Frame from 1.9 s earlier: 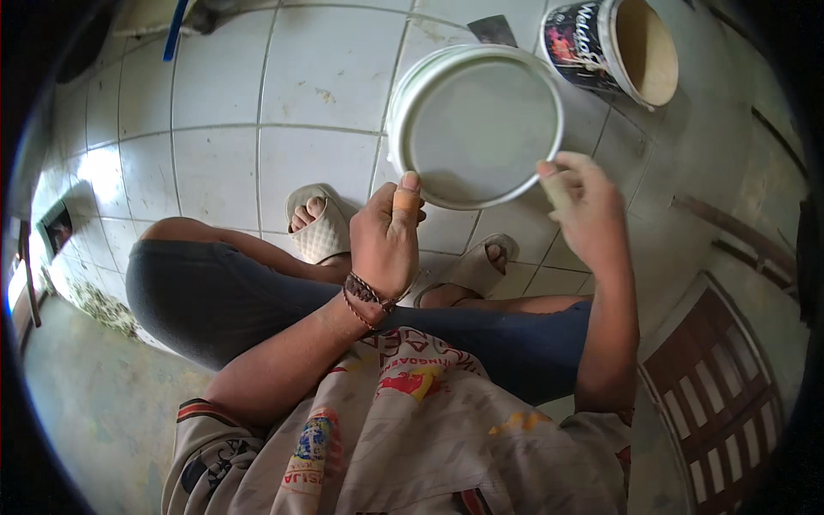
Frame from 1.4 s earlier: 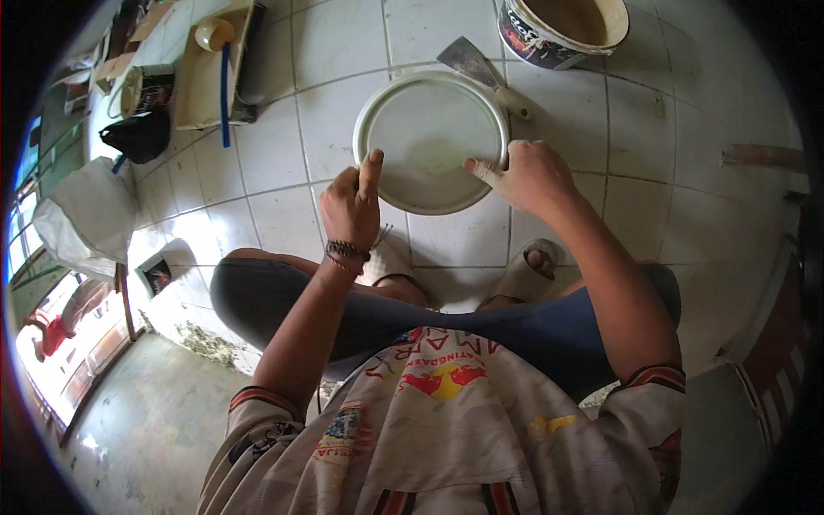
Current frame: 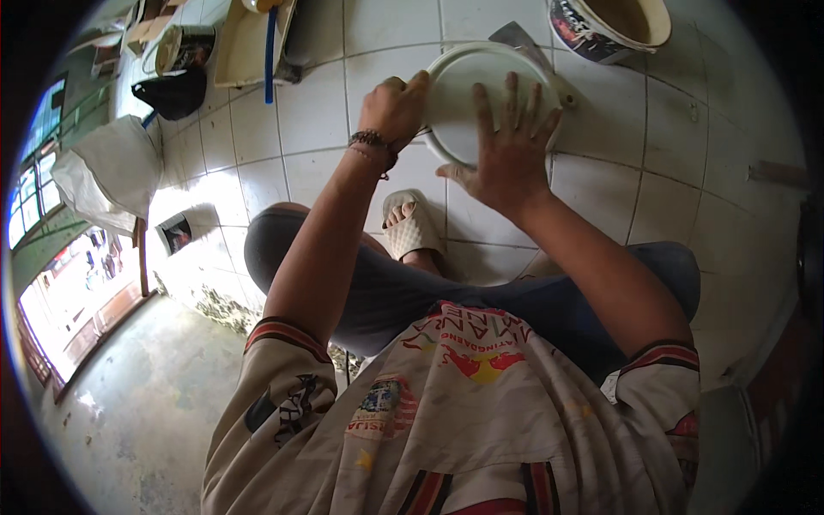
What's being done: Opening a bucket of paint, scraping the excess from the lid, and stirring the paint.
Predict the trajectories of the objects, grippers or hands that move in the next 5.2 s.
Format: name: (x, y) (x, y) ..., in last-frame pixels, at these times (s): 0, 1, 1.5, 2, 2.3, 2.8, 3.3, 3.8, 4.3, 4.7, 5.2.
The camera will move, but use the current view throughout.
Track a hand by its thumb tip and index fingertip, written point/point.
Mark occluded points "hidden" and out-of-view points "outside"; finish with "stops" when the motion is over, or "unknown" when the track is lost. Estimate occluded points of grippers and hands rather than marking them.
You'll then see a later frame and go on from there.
round white paint bucket lid: (492, 111) (491, 105) (497, 108) (492, 116) (504, 136) (494, 148) (488, 160) (485, 154) (501, 123) (492, 114) (492, 94)
left hand: (426, 78)/(410, 93) (440, 84)/(442, 94) (457, 94)/(449, 100) (443, 96)/(430, 68) (461, 148)/(499, 102) (453, 169)/(477, 128) (457, 163)/(471, 133) (458, 165)/(470, 137) (475, 166)/(511, 134) (466, 166)/(494, 130) (475, 154)/(493, 114)
right hand: (447, 166)/(481, 85) (476, 172)/(500, 131) (481, 169)/(499, 145) (487, 148)/(486, 98) (530, 158)/(517, 83) (522, 166)/(520, 90) (517, 178)/(523, 133) (529, 173)/(534, 150) (563, 134)/(577, 115) (536, 97)/(537, 97) (544, 58)/(546, 55)

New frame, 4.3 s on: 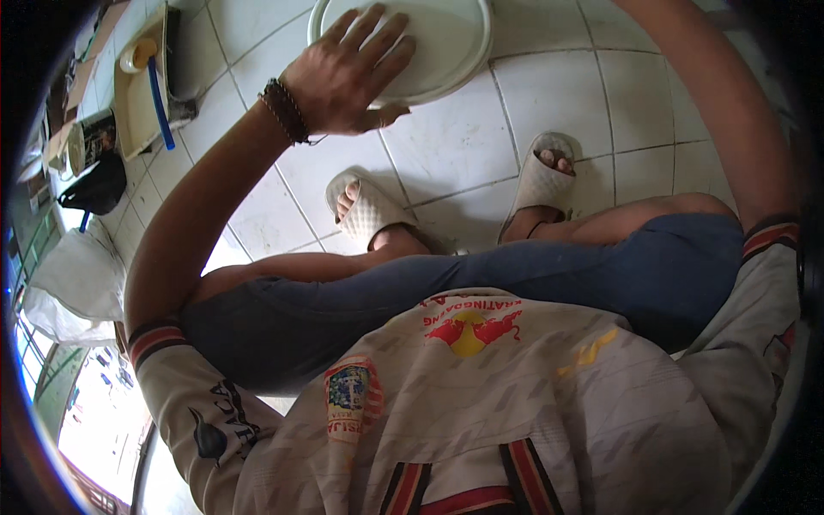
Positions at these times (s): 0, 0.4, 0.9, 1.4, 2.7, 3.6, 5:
round white paint bucket lid: (406, 32) (392, 30) (383, 11) (387, 10) (385, 17) (383, 12) (383, 10)
metal putty knife with cream handle: hidden hidden outside outside (473, 124) (489, 84) (492, 91)
left hand: (398, 98)/(422, 37) (388, 104)/(401, 46) (392, 84)/(392, 29) (407, 84)/(400, 30) outside (445, 35)/outside (426, 52)/outside
right hand: (486, 8)/outside outside/(443, 2) outside (506, 19)/(516, 16) (482, 87)/(471, 117) (490, 59)/(486, 89) (490, 59)/(484, 93)

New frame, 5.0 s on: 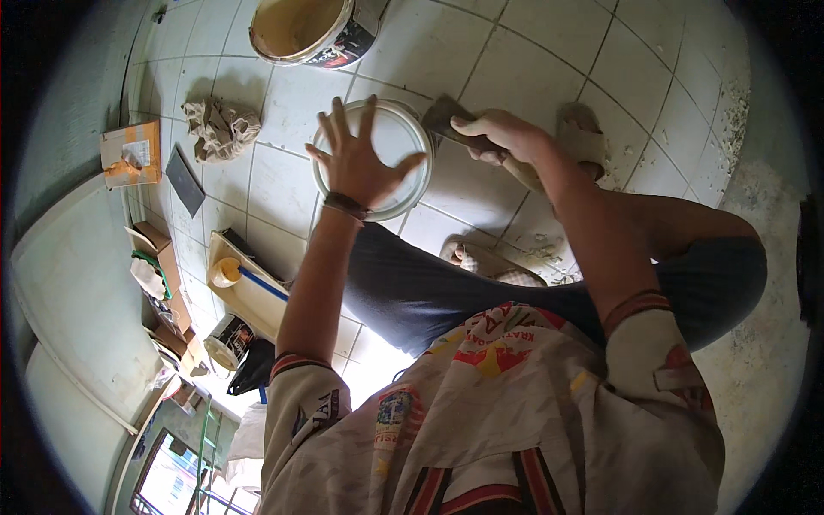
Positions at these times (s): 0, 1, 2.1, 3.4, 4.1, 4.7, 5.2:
round white paint bucket lid: (372, 160) (370, 157) (355, 168) (393, 100) (406, 56) (327, 47) (293, 56)
metal putty knife with cream handle: (474, 139) (475, 153) hidden (496, 152) stops
left hand: (418, 159)/(371, 98) (414, 185)/(396, 121) (385, 225)/(355, 198) (394, 157)/(338, 90) unknown
right hand: (452, 124)/(471, 147) (459, 156)/(478, 166) (414, 211)/(350, 142) (389, 73)/(378, 72) (380, 75)/(376, 78) (351, 17)/(342, 29) outside/(287, 21)

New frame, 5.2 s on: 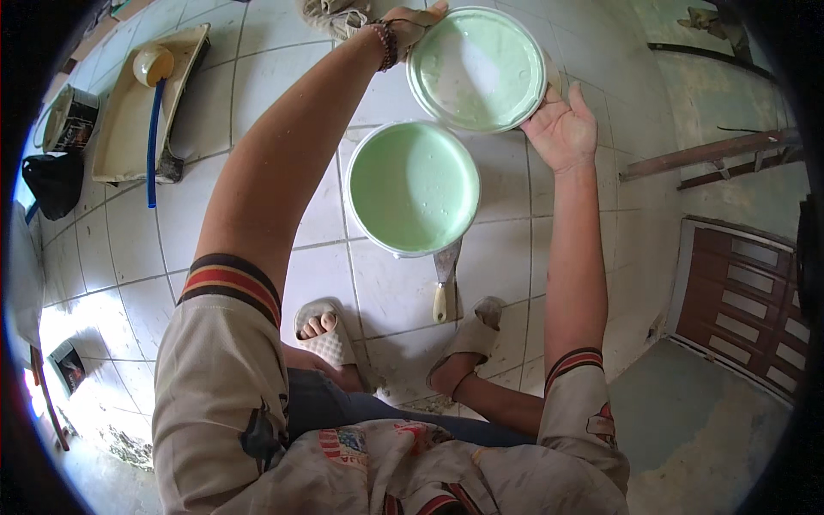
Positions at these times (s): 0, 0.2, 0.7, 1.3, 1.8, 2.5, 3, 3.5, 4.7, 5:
round white paint bucket lid: (476, 70) (455, 56) (403, 80) (401, 106) (453, 140) (515, 16) (475, 171) (507, 234) (402, 194) (400, 226)
left hand: (440, 7)/(426, 29) outside/(421, 14) (333, 8)/(357, 21) outside/(341, 22) (337, 37)/(388, 58) (429, 34)/(456, 15) (265, 101)/(405, 96) (459, 130)/(485, 152) (386, 73)/(383, 85) (377, 121)/(380, 116)
right hand: (572, 80)/(524, 65) (568, 61)/(519, 47) (545, 60)/(481, 65) (579, 106)/(490, 117) (616, 128)/(540, 125) (606, 97)/(565, 63) (578, 101)/(549, 98) (538, 134)/(508, 141) (574, 148)/(509, 155) (541, 111)/(451, 141)

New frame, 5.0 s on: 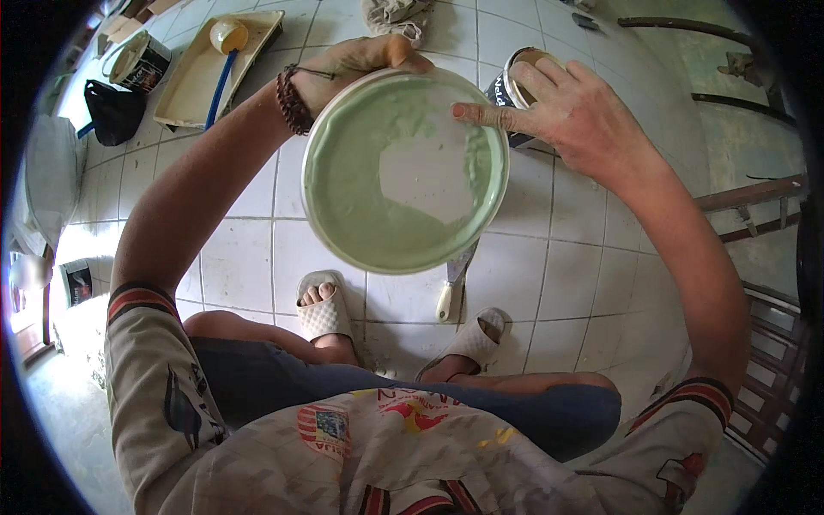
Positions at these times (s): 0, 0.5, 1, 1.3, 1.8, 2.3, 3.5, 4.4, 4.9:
round white paint bucket lid: (406, 171) (397, 154) (385, 134) (388, 128) (413, 107) (434, 97) (413, 95) (430, 95) (435, 84)
left hand: (400, 87)/(403, 84) (366, 73)/(383, 77) (336, 66)/(360, 66) (336, 66)/(359, 66) (357, 40)/(387, 48) (398, 52)/(412, 57) (350, 31)/(374, 37) (388, 62)/(384, 42) (378, 36)/(394, 39)
right hand: (544, 107)/(459, 115) (553, 128)/(472, 120) (528, 165)/(460, 148) (507, 188)/(452, 156) (480, 206)/(452, 153) (457, 235)/(441, 182) (516, 172)/(501, 110) (452, 197)/(465, 158) (492, 214)/(483, 166)

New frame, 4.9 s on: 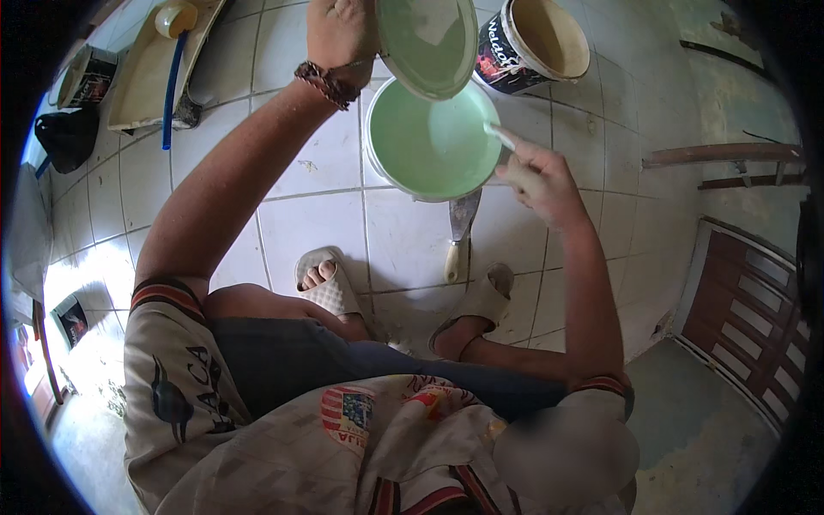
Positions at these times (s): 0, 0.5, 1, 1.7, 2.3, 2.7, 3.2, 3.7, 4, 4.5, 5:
round white paint bucket lid: (426, 33) (409, 38) (424, 48) (409, 70) (403, 86) (407, 90) (380, 55) (380, 49) (381, 45) (407, 31) (418, 48)
right hand: (502, 173)/(487, 121) (532, 214)/(499, 175) (453, 76)/(491, 29) unknown

